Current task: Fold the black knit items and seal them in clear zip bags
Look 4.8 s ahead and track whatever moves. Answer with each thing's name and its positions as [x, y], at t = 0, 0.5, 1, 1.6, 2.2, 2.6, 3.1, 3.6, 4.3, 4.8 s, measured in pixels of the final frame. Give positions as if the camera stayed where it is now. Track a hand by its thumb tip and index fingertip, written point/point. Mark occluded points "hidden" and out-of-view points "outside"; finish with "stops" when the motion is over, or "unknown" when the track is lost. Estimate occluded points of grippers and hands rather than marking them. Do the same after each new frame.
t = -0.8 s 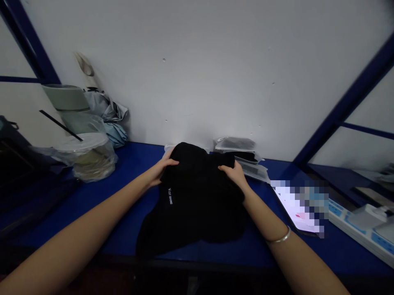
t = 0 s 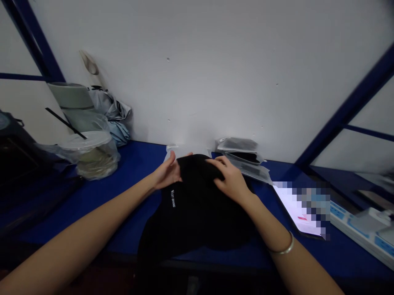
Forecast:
black knit garment with small white logo: [200, 188] [214, 173] [194, 186] [195, 190] [197, 189] [202, 195] [202, 192] [196, 209] stops
frosted clear zip bag: [236, 145] [236, 145] [236, 145] [236, 145] [236, 145] [236, 145] [236, 145] [236, 145] [209, 164] [203, 167]
left hand: [178, 152]/[197, 156] [211, 191]/[215, 191] [173, 165]/[180, 173] [174, 167]/[180, 165] [175, 171]/[170, 174] [186, 190]/[189, 198] [203, 205]/[213, 187] [203, 204]/[213, 188] [196, 176]/[207, 162] [191, 174]/[204, 170]
right hand: [217, 177]/[205, 161] [230, 162]/[229, 155] [235, 163]/[232, 160] [236, 163]/[233, 159] [237, 172]/[235, 170] [265, 188]/[249, 184] [236, 160]/[237, 163] [227, 159]/[228, 149] [205, 176]/[200, 173] [207, 176]/[200, 178]

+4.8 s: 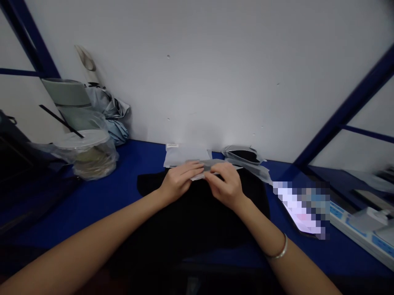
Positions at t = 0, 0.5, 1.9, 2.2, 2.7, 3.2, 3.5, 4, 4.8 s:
black knit garment with bold white lettering: hidden hidden [203, 176] [204, 179] [215, 164] [206, 165] [205, 171] [213, 176] [193, 180]
frosted clear zip bag: [206, 167] [205, 162] [201, 156] [191, 158] [188, 156] stops
left hand: [192, 174]/[206, 170] [179, 158]/[188, 157] [177, 163]/[187, 158] [165, 167]/[182, 161] [176, 164]/[184, 161] [195, 166]/[195, 152] [199, 173]/[197, 158] [187, 179]/[187, 170] [187, 170]/[195, 163]
right hand: [208, 176]/[201, 178] [236, 159]/[233, 159] [219, 178]/[208, 179] [209, 184]/[195, 185] [227, 166]/[223, 157] [215, 169]/[215, 166] [210, 171]/[216, 151] [236, 163]/[236, 153] [209, 180]/[205, 160]

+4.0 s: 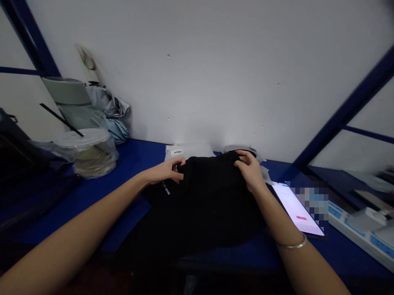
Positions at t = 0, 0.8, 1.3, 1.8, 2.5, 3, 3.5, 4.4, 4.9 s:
black knit garment with bold white lettering: [212, 175] [192, 180] [228, 168] [223, 161] [204, 192] [209, 192] [205, 188] [203, 197] [203, 197]
black knit garment with thin white lettering: [244, 154] [244, 154] [244, 154] [244, 154] [244, 154] [244, 154] [244, 154] [249, 151] [196, 157]
frosted clear zip bag: [242, 149] [242, 149] [242, 149] [242, 149] [242, 149] [242, 149] [242, 149] [248, 147] [196, 158]
left hand: [187, 178]/[187, 169] [186, 170]/[195, 163] [193, 162]/[200, 159] [199, 169]/[205, 161] [183, 188]/[185, 186] [176, 216]/[184, 199] unknown
right hand: [236, 162]/[236, 152] [208, 179]/[205, 159] [219, 167]/[219, 158] [239, 151]/[231, 147] [238, 182]/[229, 173] [238, 174]/[235, 173] [243, 166]/[241, 164] [248, 153]/[255, 142] [206, 181]/[203, 163]

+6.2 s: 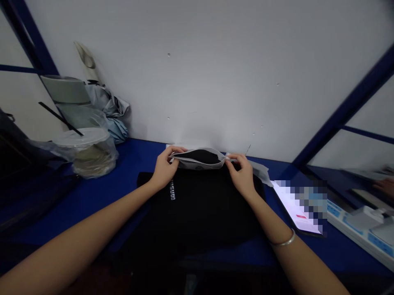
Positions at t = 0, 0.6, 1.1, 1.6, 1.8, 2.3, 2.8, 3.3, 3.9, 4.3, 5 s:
black knit garment with thin white lettering: [201, 157] [203, 163] [202, 162] [202, 163] [201, 164] [200, 163] [193, 164] [192, 165] [197, 172] [202, 172] [197, 166]
frosted clear zip bag: [201, 160] [201, 161] [201, 163] [201, 163] [200, 164] [195, 162] [190, 166] [190, 167] [196, 167] [196, 164] [201, 164]
left hand: [179, 157]/[183, 154] [193, 174]/[197, 167] [194, 168]/[194, 168] [192, 166]/[194, 167] [196, 171]/[194, 170] [193, 171]/[201, 166] [200, 178]/[207, 173] [201, 176]/[206, 173] [197, 182]/[205, 163] [196, 173]/[201, 168] [187, 167]/[194, 161]
right hand: [228, 160]/[226, 158] [226, 161]/[224, 160] [226, 162]/[224, 159] [224, 163]/[220, 158] [223, 164]/[219, 159] [221, 166]/[218, 165] [216, 173]/[214, 170] [214, 172]/[209, 169] [217, 171]/[212, 170] [219, 171]/[213, 169] [219, 170]/[218, 154]

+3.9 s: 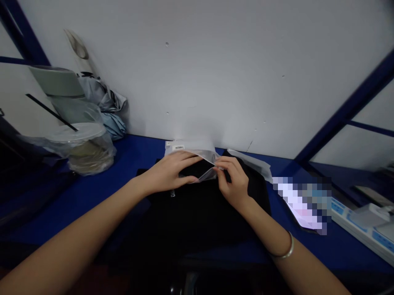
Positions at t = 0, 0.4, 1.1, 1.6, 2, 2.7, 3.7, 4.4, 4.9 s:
black knit garment with thin white lettering: [197, 169] [202, 169] [198, 163] [213, 182] [220, 190] [223, 199] [219, 196] [220, 181] [215, 172]
frosted clear zip bag: [196, 164] [189, 161] [197, 161] [209, 165] [216, 164] [244, 150] [192, 158] [186, 147] [186, 147]
left hand: [197, 180]/[206, 160] [196, 170]/[201, 165] [186, 164]/[193, 158] [195, 185]/[206, 185] [208, 206]/[209, 206] [211, 204]/[213, 208] [179, 159]/[182, 159] [191, 167]/[193, 159] [185, 169]/[192, 156]
right hand: [218, 169]/[213, 167] [220, 168]/[214, 166] [220, 167]/[219, 150] [231, 163]/[224, 161] [235, 159]/[229, 156] [264, 153]/[261, 148] [223, 195]/[209, 167] [224, 177]/[219, 166] [233, 155]/[228, 153]

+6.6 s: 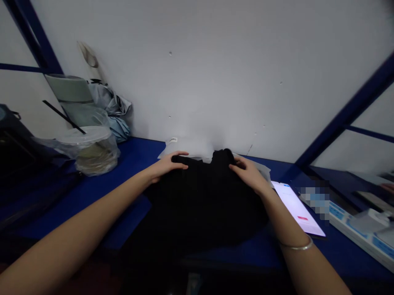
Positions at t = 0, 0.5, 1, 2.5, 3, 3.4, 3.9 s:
black knit garment with thin white lettering: [206, 180] [207, 183] [202, 186] [210, 186] [212, 202] [207, 197] [208, 202]
frosted clear zip bag: [260, 169] [260, 169] [260, 169] [260, 169] [260, 169] [260, 169] [248, 159]
left hand: [189, 165]/[189, 153] [178, 166]/[183, 158] [187, 177]/[187, 167] unknown
right hand: [230, 161]/[229, 156] [236, 172]/[227, 162] [223, 178]/[220, 161] [276, 152]/[259, 163] [242, 157]/[249, 169] [236, 163]/[239, 167] [245, 171]/[250, 160]

